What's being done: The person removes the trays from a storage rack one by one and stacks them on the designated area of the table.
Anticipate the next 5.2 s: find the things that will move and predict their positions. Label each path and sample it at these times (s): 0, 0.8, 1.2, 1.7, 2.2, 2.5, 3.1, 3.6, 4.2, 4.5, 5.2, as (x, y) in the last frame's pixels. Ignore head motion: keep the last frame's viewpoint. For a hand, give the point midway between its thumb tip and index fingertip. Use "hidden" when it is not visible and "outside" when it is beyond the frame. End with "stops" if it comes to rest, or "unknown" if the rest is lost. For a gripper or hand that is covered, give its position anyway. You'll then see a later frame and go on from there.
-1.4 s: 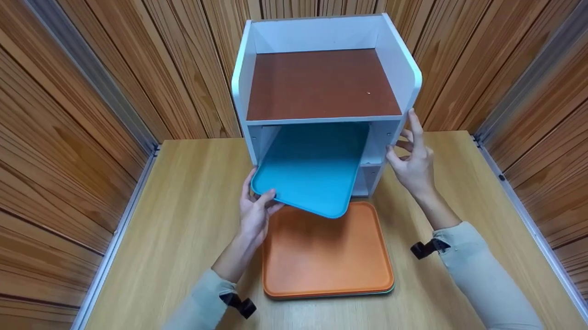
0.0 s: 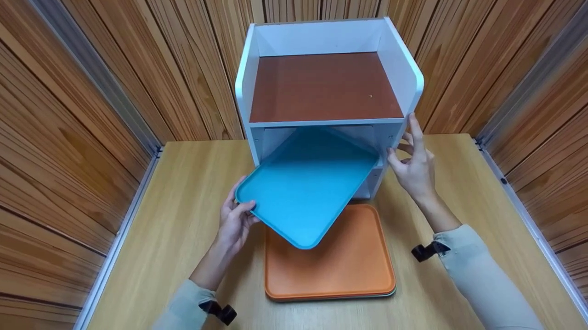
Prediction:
blue plastic tray: (310, 183) (300, 193) (297, 200) (296, 209) (299, 222) (303, 228) (308, 240) (312, 250) (314, 257) (314, 258) (322, 254)
left hand: (252, 189) (242, 196) (237, 196) (235, 198) (238, 202) (243, 205) (247, 210) (256, 214) (264, 218) (265, 219) (273, 216)

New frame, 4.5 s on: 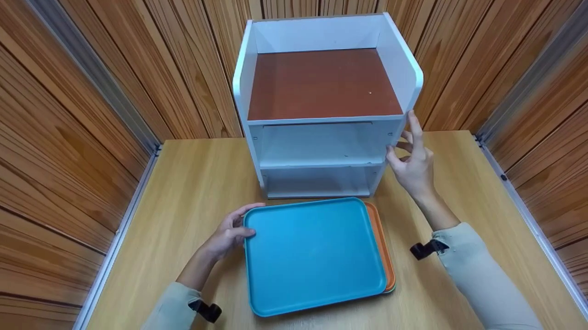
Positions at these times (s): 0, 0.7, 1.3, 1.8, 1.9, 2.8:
blue plastic tray: (313, 256) (321, 252) (324, 243) (325, 243) stops

